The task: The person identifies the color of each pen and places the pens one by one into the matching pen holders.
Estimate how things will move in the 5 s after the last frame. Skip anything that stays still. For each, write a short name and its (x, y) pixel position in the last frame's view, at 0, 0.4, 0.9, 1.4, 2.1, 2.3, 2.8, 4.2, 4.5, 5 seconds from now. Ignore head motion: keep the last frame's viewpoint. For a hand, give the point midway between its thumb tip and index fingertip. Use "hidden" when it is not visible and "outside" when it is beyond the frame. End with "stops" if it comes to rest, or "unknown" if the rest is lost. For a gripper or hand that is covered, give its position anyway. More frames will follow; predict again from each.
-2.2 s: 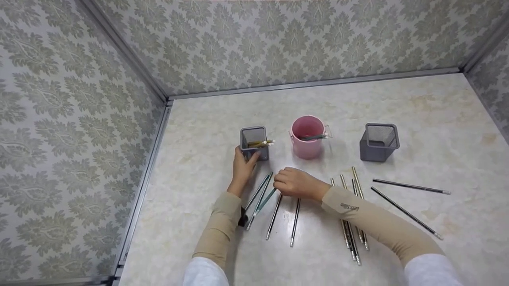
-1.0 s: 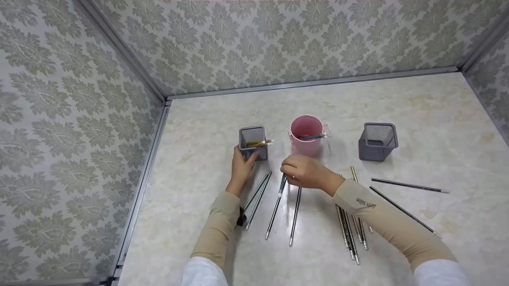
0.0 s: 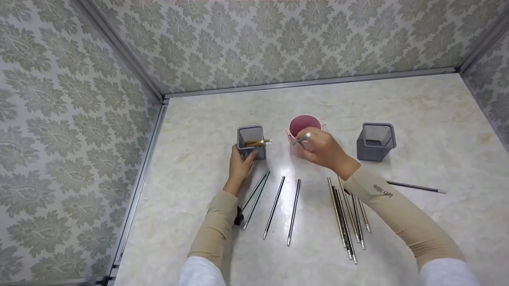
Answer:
teal pencil: (301, 140) (316, 119) (324, 116) (326, 115) (314, 133) stops
left hand: (245, 145) (244, 145) (244, 145) (245, 145) (244, 145) (244, 145) (244, 145) (246, 157) (250, 157) (262, 160)
right hand: (294, 140) (308, 123) (316, 119) (316, 119) (312, 123) (311, 123) (312, 123) (333, 131) (339, 136) (345, 148)

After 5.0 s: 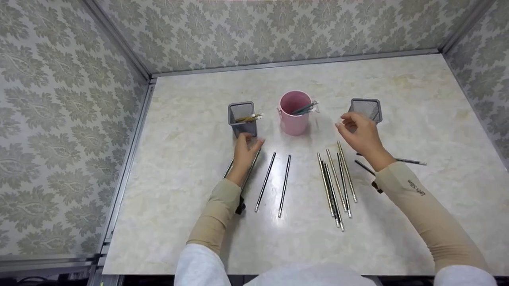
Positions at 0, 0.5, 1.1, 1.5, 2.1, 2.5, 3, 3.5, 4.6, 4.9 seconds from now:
left hand: (253, 136) (264, 134) (272, 129) (275, 122) (281, 111) (285, 106) (288, 104) stops
right hand: (334, 121) (336, 131) (337, 140) (336, 151) (332, 171) (334, 177) (336, 182) (336, 182) (350, 179) (342, 177)

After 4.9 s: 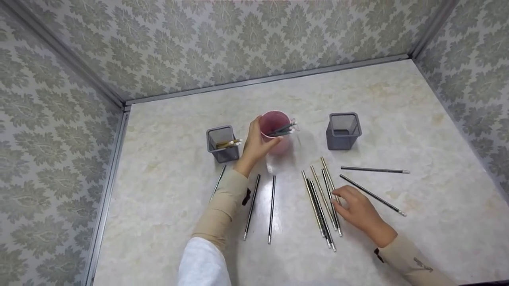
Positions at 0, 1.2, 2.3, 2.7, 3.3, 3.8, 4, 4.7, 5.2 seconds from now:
right hand: (327, 196) (349, 186) (362, 190) (368, 193) (392, 202) (394, 212) (395, 212) (399, 212) (398, 199)

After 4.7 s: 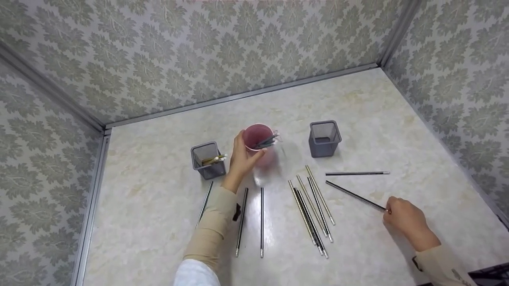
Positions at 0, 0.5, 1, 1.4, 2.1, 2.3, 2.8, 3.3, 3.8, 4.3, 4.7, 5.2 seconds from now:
black pencil: (360, 198) (360, 192) (355, 185) (359, 176) (362, 136) (359, 132) (347, 131) (335, 138) stops
right hand: (384, 212) (382, 200) (376, 186) (379, 174) (385, 136) (381, 131) (364, 128) (347, 132) (339, 139) (343, 138) stops

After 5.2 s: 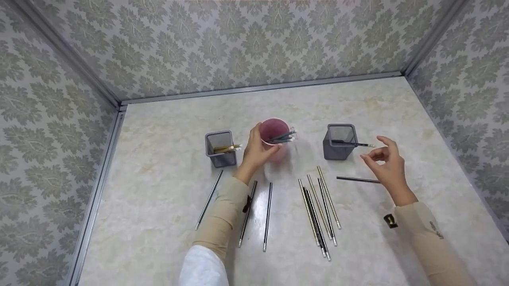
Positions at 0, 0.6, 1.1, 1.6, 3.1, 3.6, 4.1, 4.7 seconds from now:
left hand: (267, 133) (266, 133) (266, 133) (260, 136) (234, 172) (217, 185) (219, 188) (222, 205)
right hand: (364, 145) (365, 144) (368, 148) (362, 145) (340, 139) stops

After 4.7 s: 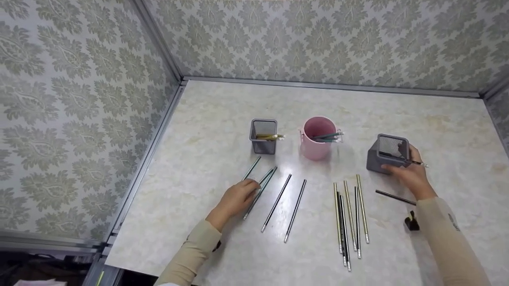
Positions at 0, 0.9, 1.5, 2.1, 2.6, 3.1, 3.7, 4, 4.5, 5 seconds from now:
teal pencil: (261, 193) (262, 192) (272, 197) (273, 200) (277, 200) (280, 197) (291, 189) (299, 189) (309, 184) (313, 163)
black pencil: (277, 203) (277, 203) (282, 205) (287, 208) stops
left hand: (254, 188) (254, 199) (266, 203) (273, 205) (276, 208) (277, 202) (288, 195) (295, 193) (305, 188) (312, 169)

